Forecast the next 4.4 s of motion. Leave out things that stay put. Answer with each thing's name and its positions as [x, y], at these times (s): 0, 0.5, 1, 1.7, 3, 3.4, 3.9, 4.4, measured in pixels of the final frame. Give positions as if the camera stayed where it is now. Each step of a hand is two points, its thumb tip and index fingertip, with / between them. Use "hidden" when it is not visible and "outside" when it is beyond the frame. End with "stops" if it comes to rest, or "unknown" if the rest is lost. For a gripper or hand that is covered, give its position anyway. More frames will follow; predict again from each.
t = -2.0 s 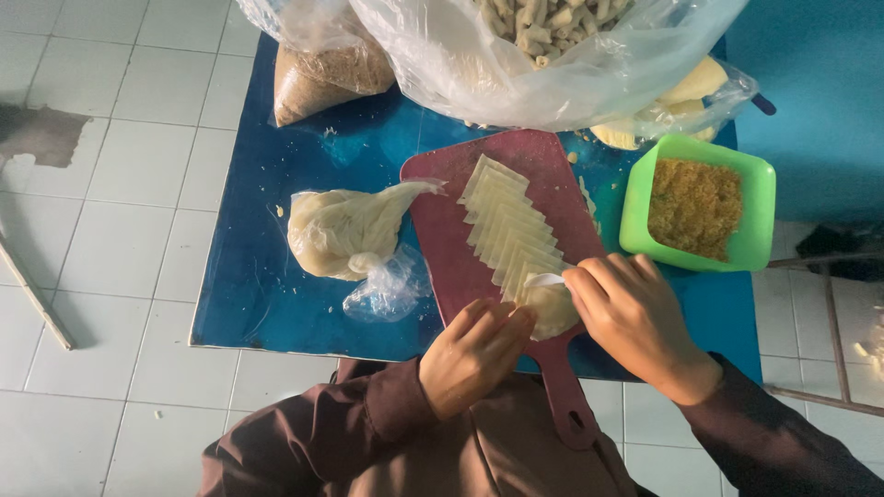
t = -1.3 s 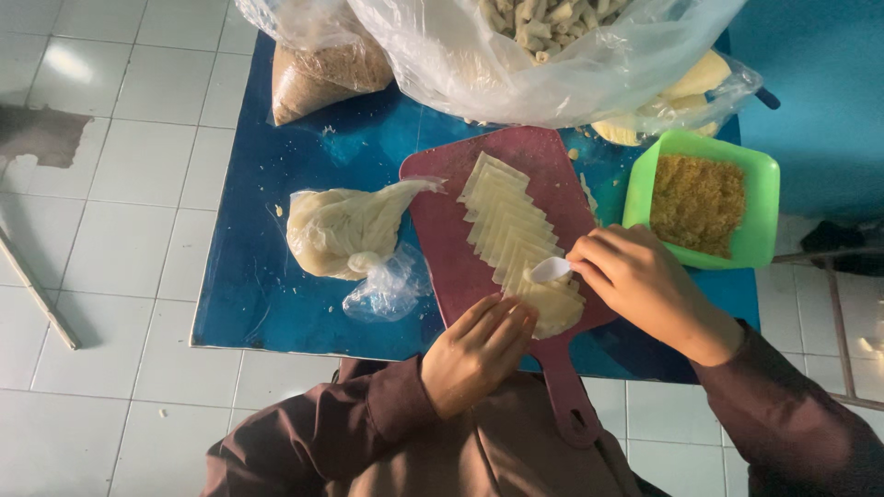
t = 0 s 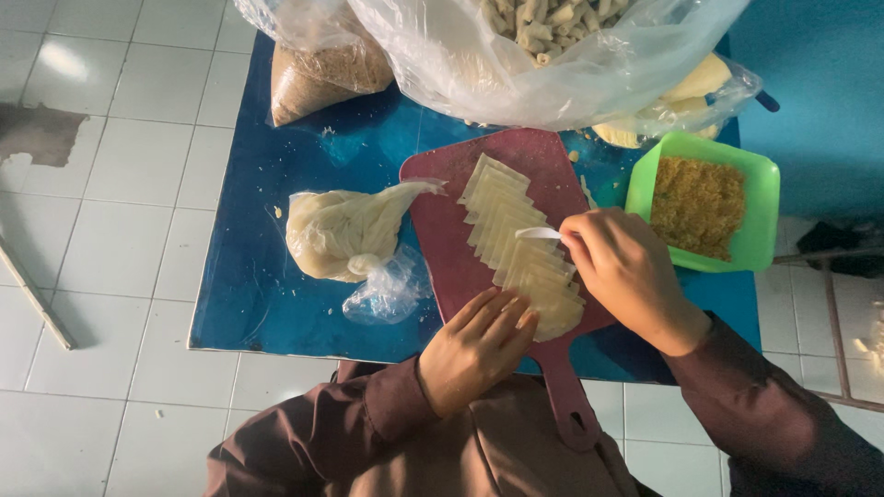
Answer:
white plastic spoon: [547, 233] [557, 247] [537, 258] [529, 210] [531, 222] [542, 205] [518, 215] [509, 185]
left hand: [515, 341]/[530, 311] [515, 340]/[530, 311] [512, 341]/[528, 316] [516, 341]/[528, 311] [504, 299]/[506, 267] [501, 295]/[507, 269] [494, 294]/[500, 271] [494, 292]/[499, 269]
right hand: [567, 237]/[571, 234] [570, 246]/[580, 244] [557, 266]/[560, 261] [543, 217]/[548, 208] [542, 222]/[544, 210] [555, 206]/[563, 200] [531, 214]/[532, 210] [524, 189]/[525, 183]

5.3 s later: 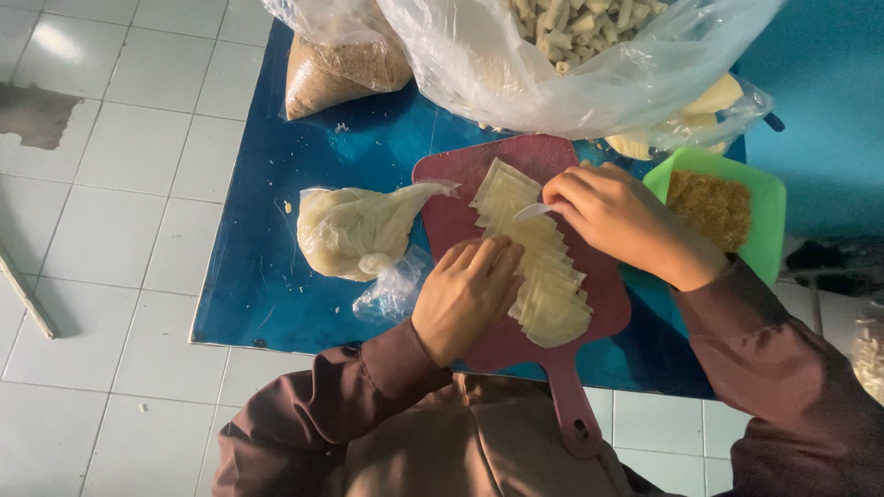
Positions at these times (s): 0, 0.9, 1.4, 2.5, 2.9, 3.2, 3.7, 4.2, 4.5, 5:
white plastic spoon: [541, 208] [523, 161] [554, 219] [541, 169] [518, 180] [517, 166] [520, 168] [515, 172] [515, 154] [529, 158]
left hand: [516, 283]/[519, 249] [493, 265]/[503, 234] [507, 273]/[503, 235] stops
right hand: [554, 206]/[555, 197] [532, 162]/[536, 153] [567, 219]/[570, 208] [549, 164]/[553, 157] [529, 180]/[529, 171] [526, 162]/[529, 157] [531, 163]/[533, 154] [522, 165]/[527, 156] [525, 149]/[529, 143] [538, 156]/[538, 147]

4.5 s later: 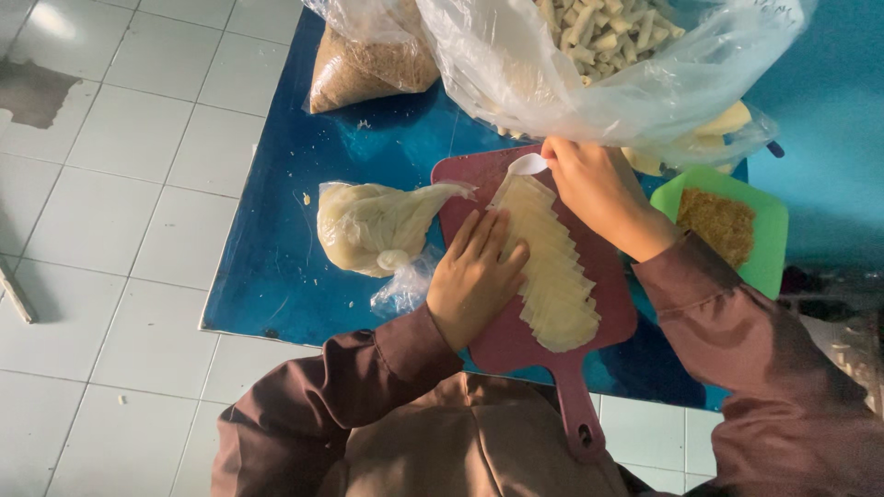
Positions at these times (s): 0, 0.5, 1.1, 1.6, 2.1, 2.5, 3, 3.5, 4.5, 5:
white plastic spoon: [536, 164] [548, 169] [535, 177] [553, 167] [586, 190] [587, 201] stops
left hand: [519, 278]/[520, 244] [519, 274]/[521, 244] [520, 277]/[522, 245] [520, 278]/[521, 248] [528, 277]/[531, 241] [532, 302]/[546, 280] [540, 303]/[556, 284] [538, 312]/[555, 296] [533, 380]/[558, 361] [497, 370]/[519, 349]
right hand: [547, 160]/[552, 155] [559, 168]/[560, 159] [550, 176]/[555, 168] [561, 169]/[564, 159] [612, 214]/[623, 213] [789, 236]/[809, 229] [728, 183]/[728, 169] [667, 226]/[675, 210] [689, 250]/[695, 231] [685, 243]/[688, 233]

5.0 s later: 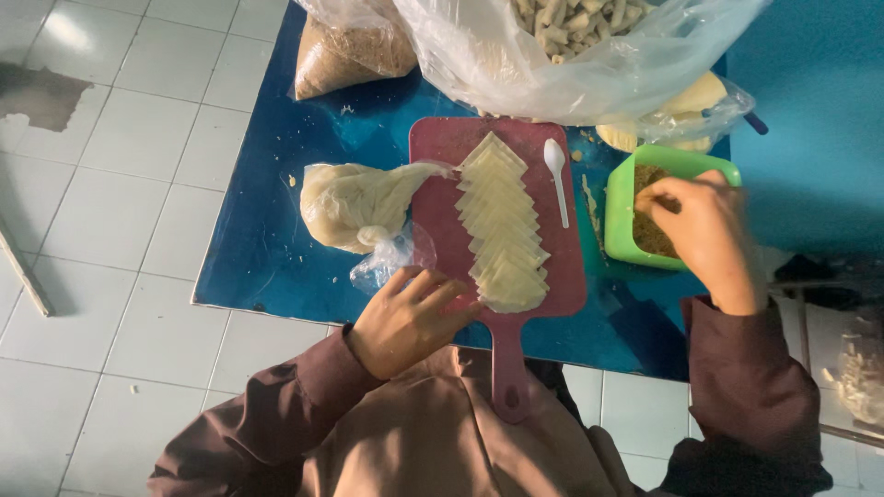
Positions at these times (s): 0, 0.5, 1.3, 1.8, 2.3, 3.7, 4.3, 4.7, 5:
left hand: [458, 324]/[477, 303] [491, 309]/[476, 292] [487, 305]/[473, 294] [495, 300]/[484, 289] [503, 299]/[504, 281] [484, 320]/[509, 294] [479, 324]/[506, 296] [481, 323]/[506, 297] [487, 316]/[511, 293]
right hand: [646, 207]/[649, 197] [573, 251]/[573, 239] [522, 304]/[516, 288] [513, 307]/[515, 285] [529, 294]/[533, 281] [525, 308]/[527, 292] [531, 307]/[518, 291] stops

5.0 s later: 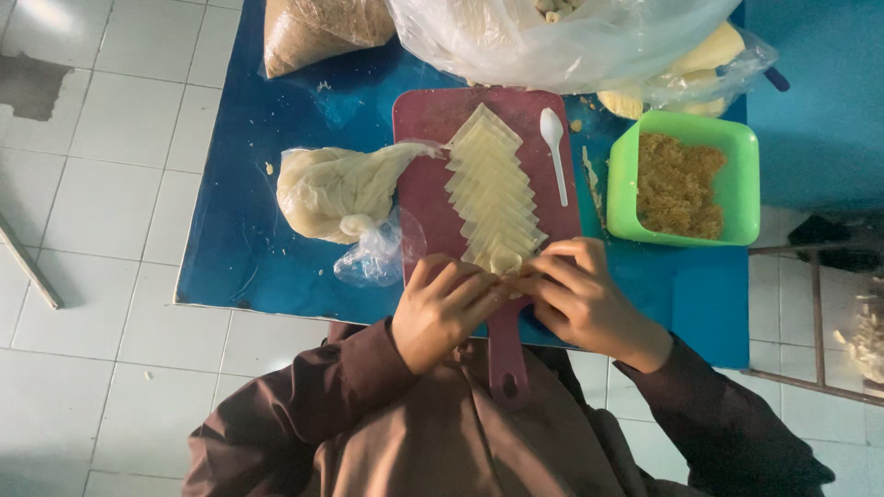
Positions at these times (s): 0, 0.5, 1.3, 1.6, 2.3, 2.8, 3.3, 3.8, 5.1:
single pastry wrapper: [508, 273] [508, 278] [507, 273] [507, 271] [506, 267] [504, 259] [503, 258] [499, 243] hidden
left hand: [482, 308]/[507, 284] [491, 286]/[489, 268] [484, 299]/[497, 271] [485, 296]/[499, 265] [482, 290]/[494, 256] [490, 269]/[492, 250] [484, 282]/[491, 248] [478, 265]/[486, 222] [481, 278]/[476, 257]
right hand: [532, 301]/[508, 279] [518, 284]/[515, 271] [516, 290]/[518, 276] [514, 280]/[520, 271] [518, 279]/[522, 271] [515, 264]/[513, 251] [523, 268]/[511, 253] [522, 254]/[508, 241] [635, 194]/[637, 178]

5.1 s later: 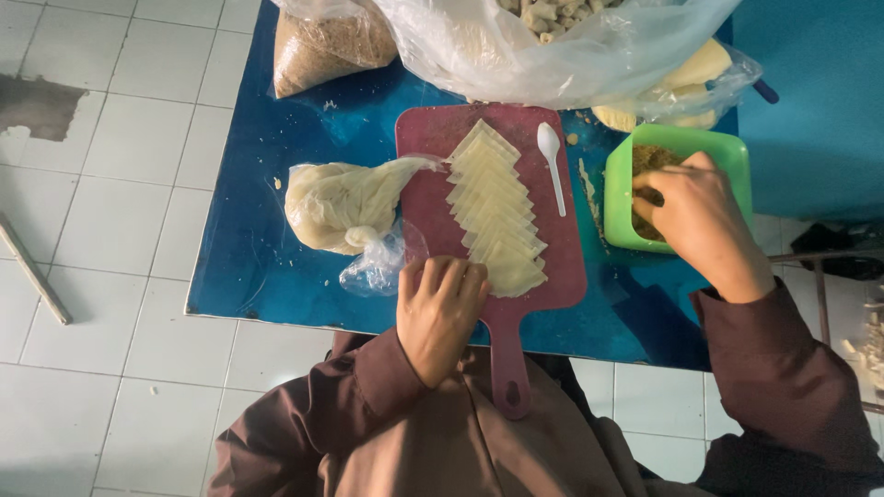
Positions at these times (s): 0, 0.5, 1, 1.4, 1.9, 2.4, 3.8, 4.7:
left hand: [486, 288]/[481, 268] [487, 289]/[487, 262] [483, 288]/[484, 260] [493, 288]/[491, 258] [495, 281]/[492, 256] [498, 277]/[498, 254] [504, 286]/[502, 261] [485, 302]/[500, 279]
right hand: [634, 205]/[635, 189] [660, 198]/[664, 183] [507, 274]/[505, 259] [508, 288]/[501, 264] [517, 286]/[508, 270] [528, 283]/[513, 270] [535, 280]/[541, 266] [524, 296]/[516, 280]

